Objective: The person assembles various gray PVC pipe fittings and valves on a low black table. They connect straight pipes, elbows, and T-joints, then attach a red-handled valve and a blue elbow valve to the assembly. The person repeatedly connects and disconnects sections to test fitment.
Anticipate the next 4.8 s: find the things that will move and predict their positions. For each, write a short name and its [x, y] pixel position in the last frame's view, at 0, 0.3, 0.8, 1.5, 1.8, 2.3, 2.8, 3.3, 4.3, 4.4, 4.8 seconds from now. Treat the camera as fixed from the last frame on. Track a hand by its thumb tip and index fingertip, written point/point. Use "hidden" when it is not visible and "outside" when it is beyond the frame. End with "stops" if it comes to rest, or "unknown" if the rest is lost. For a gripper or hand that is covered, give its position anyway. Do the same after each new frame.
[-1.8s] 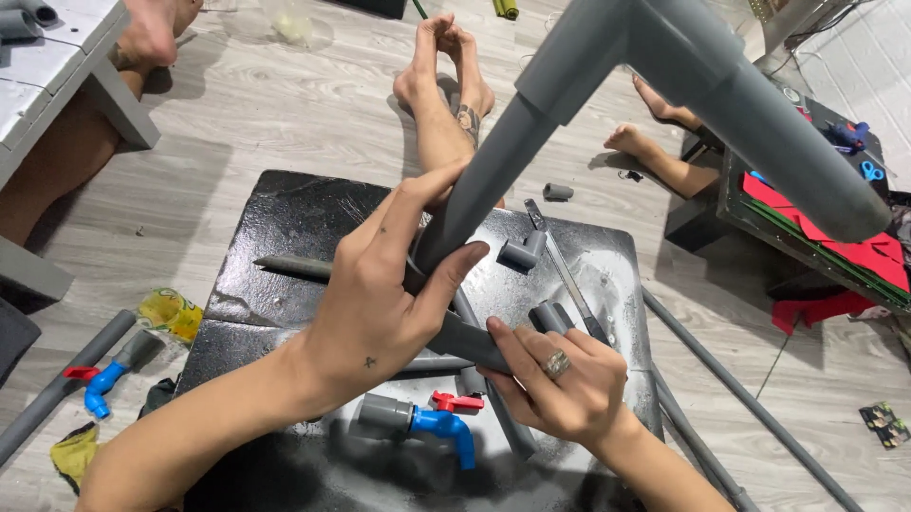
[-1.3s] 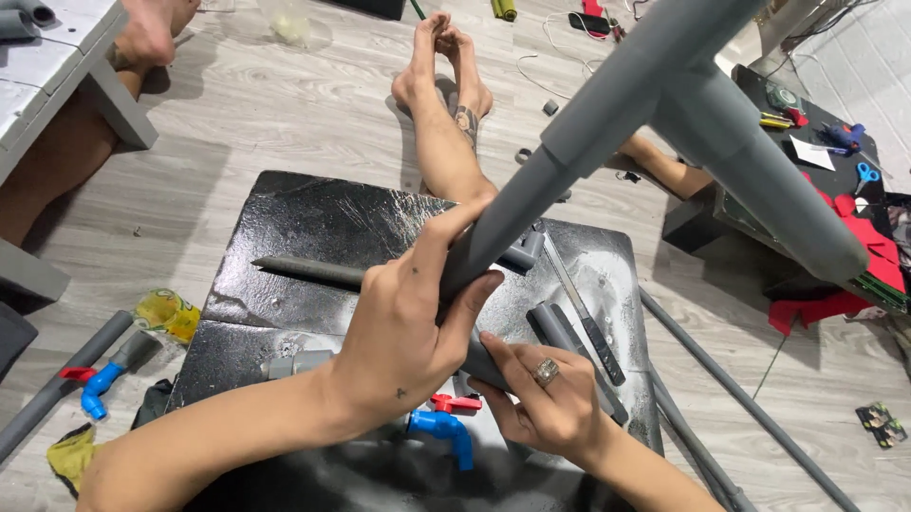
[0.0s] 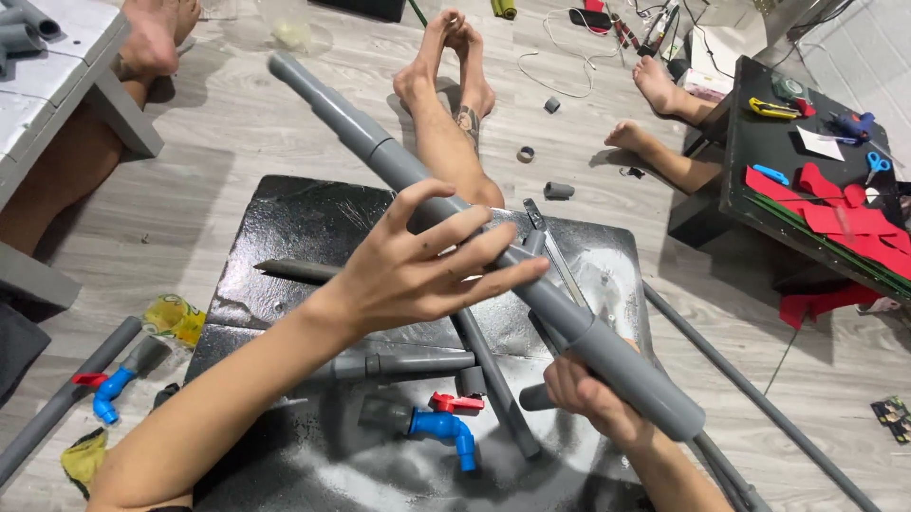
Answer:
long stepped gray pipe assembly with side branch: [413, 178] [485, 154] [484, 161] [471, 172] [472, 162] [403, 223] [373, 238] [345, 234] [334, 239] [339, 242] [340, 252]
gray PVC T-joint: [636, 381] [656, 379] [654, 370] [651, 364] [657, 353] [625, 389] [600, 370] [612, 348] [567, 282] [569, 281] [561, 285]
short narrow gray pipe: [555, 394] [563, 377] [563, 377] [563, 379] [560, 374] [549, 390] [540, 396] [539, 364] [549, 395] [551, 389] [575, 404]
left hand: [503, 250]/[548, 261] [450, 187]/[462, 166] [428, 209]/[431, 164] [427, 216]/[440, 188] [460, 215]/[452, 200] [542, 313]/[568, 315] [545, 307]/[573, 309] [526, 296]/[545, 273] [515, 276]/[493, 247] [511, 269]/[502, 242] [484, 263]/[512, 241]
right hand: [578, 389]/[575, 391] [613, 371]/[604, 392] [611, 357]/[604, 382] [603, 356]/[597, 380] [614, 345]/[610, 371] [571, 393]/[564, 373] [579, 382]/[566, 338] [654, 365]/[613, 322] [551, 312]/[568, 288] [555, 303]/[571, 285] [545, 319]/[569, 283]

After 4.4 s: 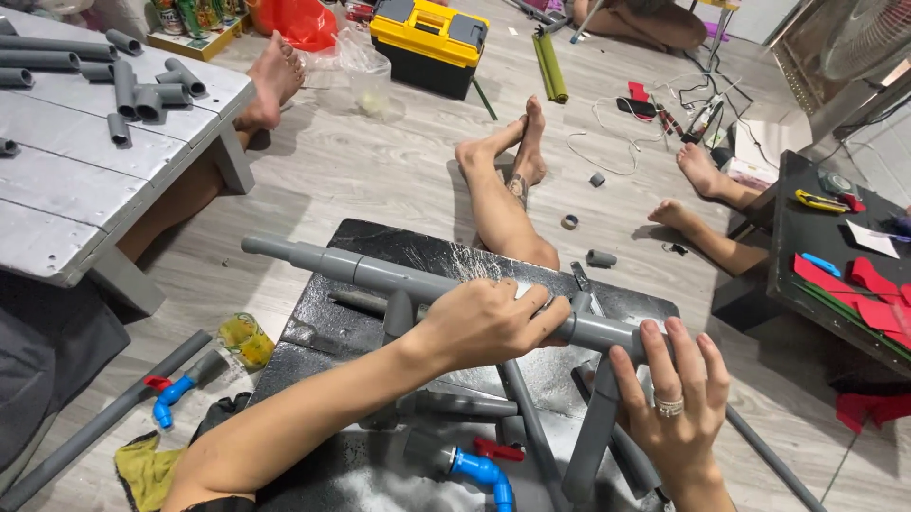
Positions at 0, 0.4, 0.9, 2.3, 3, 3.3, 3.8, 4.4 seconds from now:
long stepped gray pipe assembly with side branch: [403, 282] [403, 291] [412, 292] [337, 222] [361, 211] [381, 219] [377, 221] [374, 222]
gray PVC T-joint: [612, 337] [605, 340] [626, 379] [560, 279] [578, 301] [582, 330] [571, 331] [565, 320]
short narrow gray pipe: [591, 441] [616, 459] [737, 324] [601, 169] [640, 195] [645, 232] [644, 249] [624, 201]
short wider gray pipe: [626, 449] [626, 449] [626, 449] [602, 412] [607, 404] [659, 383] [650, 382] [594, 395]
left hand: [558, 320]/[551, 294] [531, 312]/[559, 294] [548, 335]/[578, 323] [499, 274]/[522, 239] [517, 291]/[547, 251] [525, 309]/[556, 275] [521, 310]/[551, 280] [506, 304]/[512, 262]
right hand: [597, 357]/[614, 341] [587, 372]/[612, 339] [648, 371]/[618, 364] [595, 416]/[605, 395] [596, 417]/[598, 379] [633, 396]/[632, 344] [625, 390]/[624, 346] [594, 370]/[606, 345]

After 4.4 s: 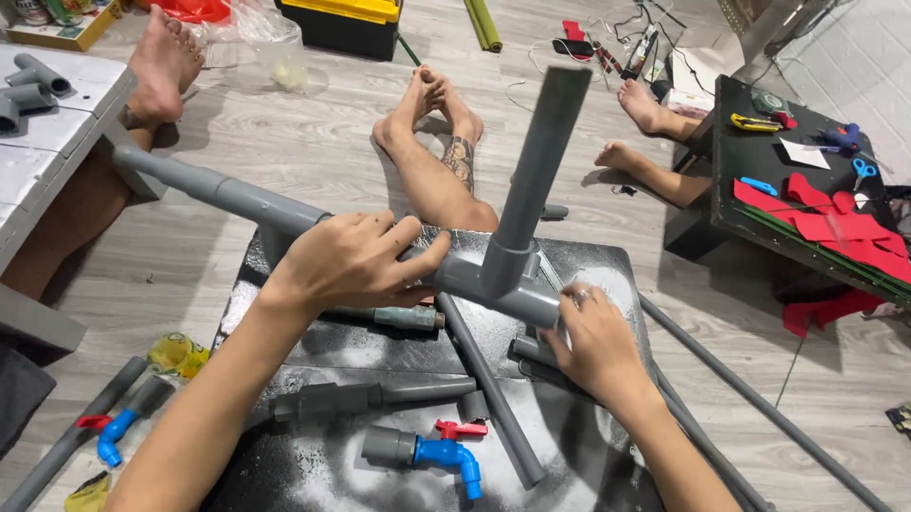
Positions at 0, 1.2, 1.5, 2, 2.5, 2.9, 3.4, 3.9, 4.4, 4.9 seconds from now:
long stepped gray pipe assembly with side branch: [278, 213] [313, 250] [313, 262] [289, 259] [308, 303] [320, 307] [321, 309] [332, 309] [357, 288] [319, 298]
gray PVC T-joint: [501, 289] [526, 334] [534, 342] [510, 338] [508, 323] stops
short narrow gray pipe: [542, 156] [576, 231] [567, 344] [546, 281] [556, 282] [556, 282] [556, 282] [556, 282] [556, 282] [576, 299]
short wider gray pipe: [548, 356] hidden hidden [539, 394] stops
gray PVC elbow fitting: hidden hidden hidden hidden [558, 352] [563, 358] [562, 360] [574, 351] [581, 335] hidden
left hand: [440, 281]/[440, 236] [470, 307]/[453, 283] [475, 321]/[450, 298] [464, 297]/[467, 257] [469, 314]/[515, 297] [479, 323]/[522, 302] [479, 319]/[523, 300] [498, 334]/[522, 302] [500, 344]/[518, 321] [475, 311]/[523, 308]
right hand: [548, 330]/[556, 304] [527, 366]/[524, 345] [528, 359]/[545, 343] [532, 349]/[568, 322] [540, 370]/[550, 336] [539, 376]/[555, 343] [536, 378]/[554, 340] [551, 363]/[565, 324] [570, 333]/[573, 325] [546, 321]/[527, 304]

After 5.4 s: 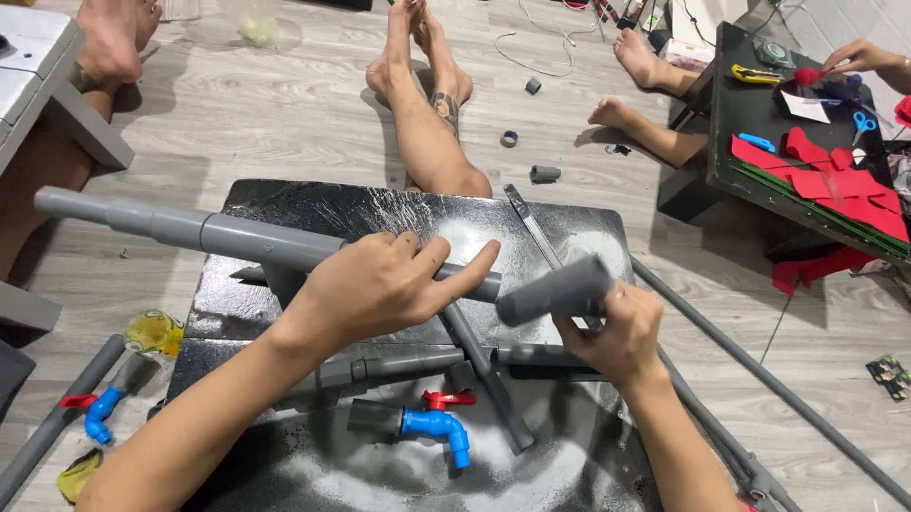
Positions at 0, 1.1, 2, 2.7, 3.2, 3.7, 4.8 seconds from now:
long stepped gray pipe assembly with side branch: [270, 245] [271, 255] [268, 256] [291, 264] [319, 252] [327, 242] [337, 236]
gray PVC T-joint: [552, 292] [724, 273] [718, 276] [760, 292] [724, 276] [662, 228] [599, 221]
short narrow gray pipe: [594, 313] [574, 289] [573, 276] [595, 315] [578, 299] [562, 282] [528, 280]
left hand: [437, 253]/[498, 247] [446, 251]/[494, 229] [480, 276]/[504, 220] [492, 306]/[510, 248] [495, 300]/[493, 262] [497, 314]/[511, 271] [472, 310]/[483, 272]
right hand: [552, 299]/[594, 296] [677, 303]/[679, 250] [682, 304]/[681, 249] [728, 325]/[714, 260] [555, 303]/[617, 239] [552, 284]/[557, 271] [506, 290]/[516, 278]

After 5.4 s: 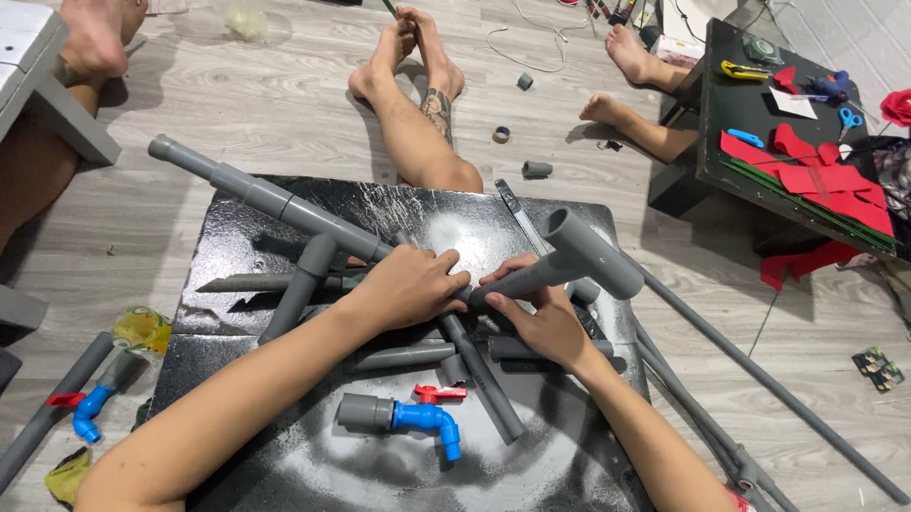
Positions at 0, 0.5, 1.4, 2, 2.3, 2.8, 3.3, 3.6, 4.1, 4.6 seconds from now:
long stepped gray pipe assembly with side branch: [325, 228] [336, 225] [360, 208] [383, 172] [438, 140] [515, 212] [593, 190] [570, 199] [521, 253] [548, 256]
gray PVC T-joint: [591, 255] [612, 209] [475, 241] [487, 237] [459, 236] stops
short narrow gray pipe: [512, 284] [532, 282] [513, 290] [519, 283] [511, 303] stops
left hand: [462, 305]/[457, 273] [470, 317]/[471, 278] [473, 325]/[461, 275] [346, 201]/[330, 177] [387, 189]/[384, 148] [462, 274]/[464, 222] [308, 252]/[319, 215] [341, 277]/[345, 250] [318, 296]/[335, 258] [299, 290]/[334, 258]
right hand: [487, 294]/[497, 279] [513, 279]/[527, 253] [508, 300]/[516, 262] [519, 292]/[527, 264] [552, 282]/[551, 243] [526, 290]/[531, 274] [553, 263]/[563, 256] [564, 264]/[566, 260] [559, 279]/[567, 249] [581, 277]/[582, 242]

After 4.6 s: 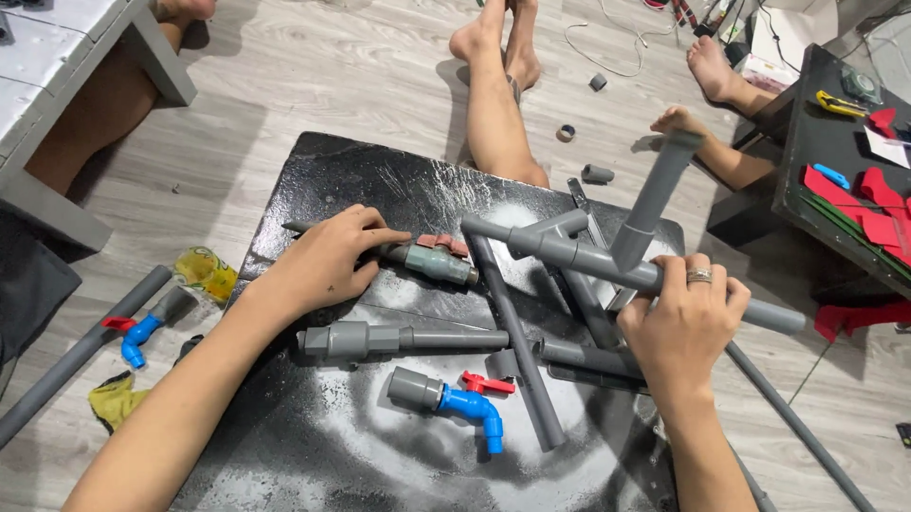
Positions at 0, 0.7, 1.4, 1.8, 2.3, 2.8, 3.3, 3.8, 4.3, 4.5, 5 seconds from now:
long stepped gray pipe assembly with side branch: [619, 269] [619, 284] [633, 298] [639, 304] [652, 319] [670, 312] [685, 321] [679, 339] [676, 361] [677, 355] [675, 349]
red-handled green valve with pointed pipe: [434, 262] [412, 221] [419, 227] [421, 241] [416, 261] [422, 258] [465, 272] [480, 309] [468, 326] [460, 324] [471, 310]
left hand: [366, 263]/[403, 237] [385, 217]/[435, 199] [378, 220]/[435, 213] [401, 234]/[443, 247] [397, 237]/[445, 273] [393, 235]/[393, 256] [415, 267]/[426, 237] [438, 308]/[435, 260] [430, 312]/[426, 276] [430, 305]/[426, 280] [438, 313]/[428, 275]
right hand: [652, 296]/[661, 260] [610, 286]/[681, 295] [618, 295]/[684, 304] [620, 302]/[682, 303] [629, 329]/[693, 326] [651, 326]/[720, 323] [652, 320]/[743, 338] [646, 337]/[723, 341] [645, 364]/[729, 373] [651, 369]/[715, 354] [649, 349]/[728, 350]

